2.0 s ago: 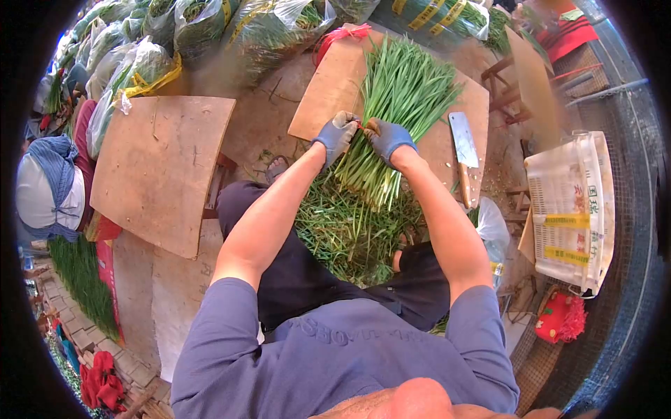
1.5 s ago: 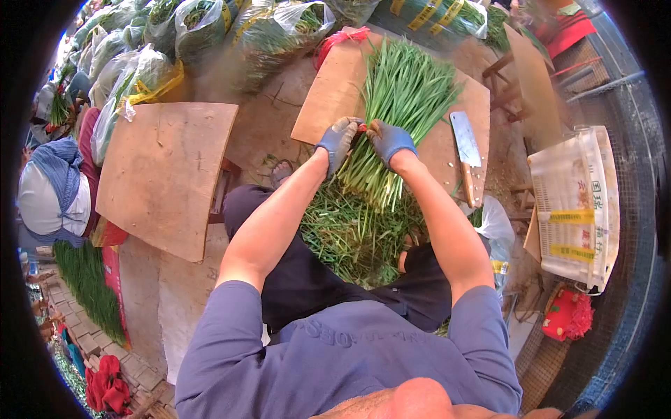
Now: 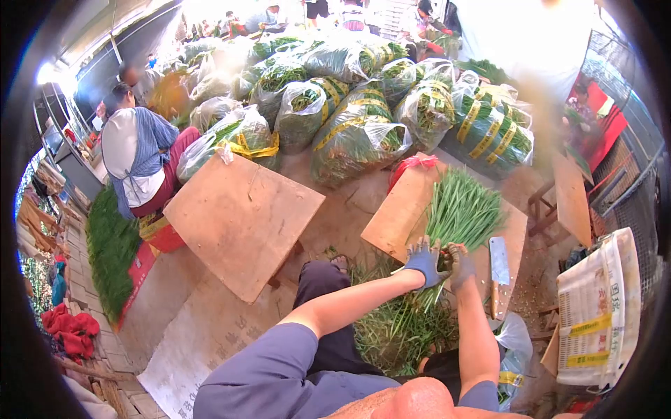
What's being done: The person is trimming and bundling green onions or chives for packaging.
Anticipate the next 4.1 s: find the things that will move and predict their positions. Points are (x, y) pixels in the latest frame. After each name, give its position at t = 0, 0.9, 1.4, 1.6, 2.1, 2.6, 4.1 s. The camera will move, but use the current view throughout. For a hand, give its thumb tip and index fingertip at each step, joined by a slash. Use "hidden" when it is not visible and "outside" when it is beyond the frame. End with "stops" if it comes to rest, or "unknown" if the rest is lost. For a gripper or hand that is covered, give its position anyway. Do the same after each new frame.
tied bundle of green chives: (451, 230) (454, 236) (451, 237) (450, 236) (478, 210) (502, 206) (478, 259)
left hand: (445, 272)/(435, 238) (433, 239)/(431, 233) (436, 221)/(431, 228) (439, 215)/(431, 224) (477, 226)/(466, 203) (466, 222)/(466, 208) (431, 250)/(441, 233)
right hand: (451, 243)/(448, 247) (472, 255)/(467, 256) (493, 258)/(482, 256) (477, 251)/(466, 254) (469, 232)/(485, 223) (480, 248)/(480, 241) (417, 264)/(410, 265)

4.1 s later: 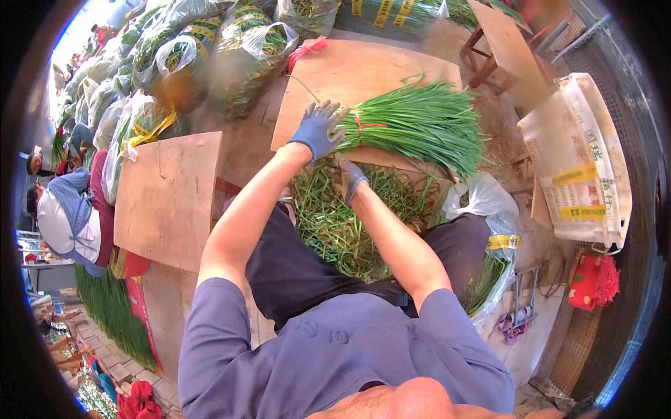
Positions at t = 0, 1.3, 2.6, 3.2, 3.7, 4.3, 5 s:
tied bundle of green chives: (404, 123) (422, 117) (391, 103) (391, 99) (395, 100) (389, 103) (316, 87)
cleaver with wooden handle: (441, 125) (441, 125) (441, 125) (441, 125) (441, 125) (441, 125) (454, 131)
left hand: (343, 133)/(347, 110) (353, 136)/(346, 118) (349, 135)/(339, 94) (346, 143)/(331, 104) (349, 142)/(329, 100) (351, 138)/(337, 92) (320, 100)/(349, 93)
right hand: (337, 153)/(333, 157) (356, 105)/(351, 111) (373, 140)/(377, 100) (375, 122)/(361, 82) (354, 104)/(352, 93) (367, 208)/(375, 206) (448, 145)/(462, 137)

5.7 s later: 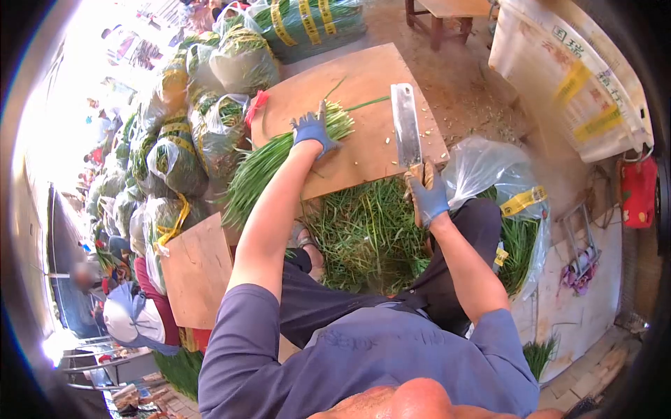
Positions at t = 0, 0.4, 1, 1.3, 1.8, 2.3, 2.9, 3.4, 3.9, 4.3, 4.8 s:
tied bundle of green chives: (278, 155) (292, 162) (292, 154) (294, 152) (297, 151) (293, 152) (251, 183) (306, 276) (355, 255) (330, 265) (366, 246)
cleaver with wooden handle: (407, 136) (389, 139) (359, 155) (357, 153) (353, 139) (350, 134) (384, 119) (371, 108) stops
left hand: (340, 140)/(321, 102) (347, 163)/(340, 132) (352, 157)/(343, 135) (357, 154)/(344, 137) (349, 149)/(343, 135) (349, 153)/(343, 136) (268, 206)/(253, 157) (283, 339)/(269, 210) (329, 307)/(302, 221) (300, 258)/(299, 177) (347, 229)/(366, 156)
right hand: (407, 175)/(413, 157) (396, 180)/(402, 165) (371, 196)/(381, 176) (371, 191)/(380, 173) (365, 169)/(372, 162) (359, 162)/(365, 155) (385, 152)/(393, 126) (295, 305)/(322, 213) (312, 283)/(382, 205) (328, 269)/(305, 254) (388, 236)/(380, 223)

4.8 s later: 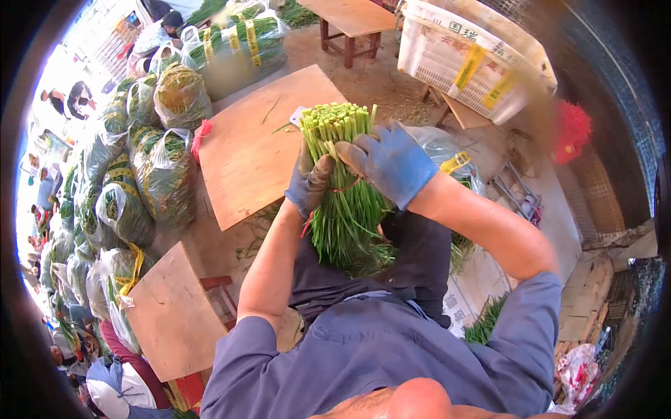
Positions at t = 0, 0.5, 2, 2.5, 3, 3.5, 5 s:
tied bundle of green chives: (342, 183) (397, 205) (475, 397) (445, 409) (441, 400) (441, 400) hidden
clear plastic bag of chives with yellow tape: (451, 168) (451, 168) (451, 168) (451, 168) (451, 168) (451, 168) (441, 201)
left hand: (330, 160)/(327, 124) (358, 146)/(365, 141) (471, 96)/(456, 92) (454, 73)/(428, 55) (364, 93)/(360, 93) (368, 176)/(362, 165) (470, 161)/(484, 149)
right hand: (358, 163)/(351, 153) (433, 178)/(436, 174) (474, 404)/(470, 411) (448, 409)/outside (415, 342)/(418, 340) (467, 272)/(470, 266) (469, 186)/(472, 182)

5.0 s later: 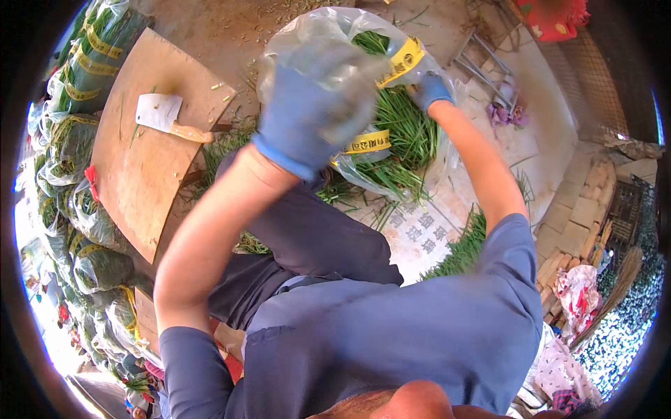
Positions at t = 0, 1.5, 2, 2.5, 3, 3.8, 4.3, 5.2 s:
loose bunch of green chives: hidden (384, 117) (384, 111) (379, 118) (366, 133) (415, 182) (366, 270) (153, 252)
clear plastic bag of chives with yellow tape: (377, 110) (353, 99) (342, 111) stops
left hand: (357, 95)/(387, 60) (284, 15)/outside (362, 113)/(354, 129) (352, 111)/(377, 116) (359, 115)/(369, 121) (398, 240)/(417, 213) (294, 324)/(331, 300) (193, 317)/(159, 278)
right hand: (410, 88)/(416, 81) (372, 82)/(370, 69) (385, 126)/(415, 101) (365, 155)/(385, 121) (399, 149)/(405, 122) (519, 203)/(469, 159) (555, 203)/(457, 120) (184, 275)/(184, 263)

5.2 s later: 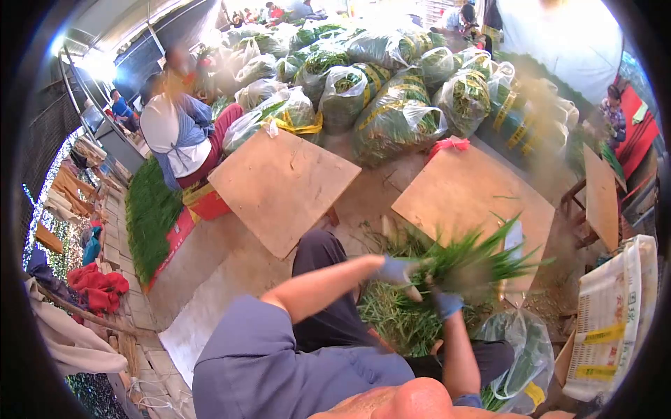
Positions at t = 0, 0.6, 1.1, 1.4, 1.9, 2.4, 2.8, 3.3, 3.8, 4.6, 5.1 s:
loose bunch of green chives: (461, 267) (437, 283) (432, 226) (452, 255) (435, 218) (433, 230) (404, 172) (408, 141) (446, 162) (431, 196) (433, 176)
left hand: (416, 301)/(436, 262) (430, 285)/(433, 283) (472, 203)/(466, 219) (490, 155)/(476, 165) (439, 67)/(422, 87) (428, 39)/(418, 53) outside outside/(359, 3) outside/(403, 5) (336, 70)/(367, 72) (338, 66)/(368, 71)
right hand: (423, 279)/(426, 275) (412, 292)/(416, 282) (408, 297)/(457, 277) (427, 311)/(433, 301) (458, 282)/(467, 264) (437, 294)/(500, 263) (405, 328)/(442, 302) (422, 297)/(417, 282) (382, 295)/(376, 275) (501, 297)/(484, 275) (403, 323)/(392, 296)

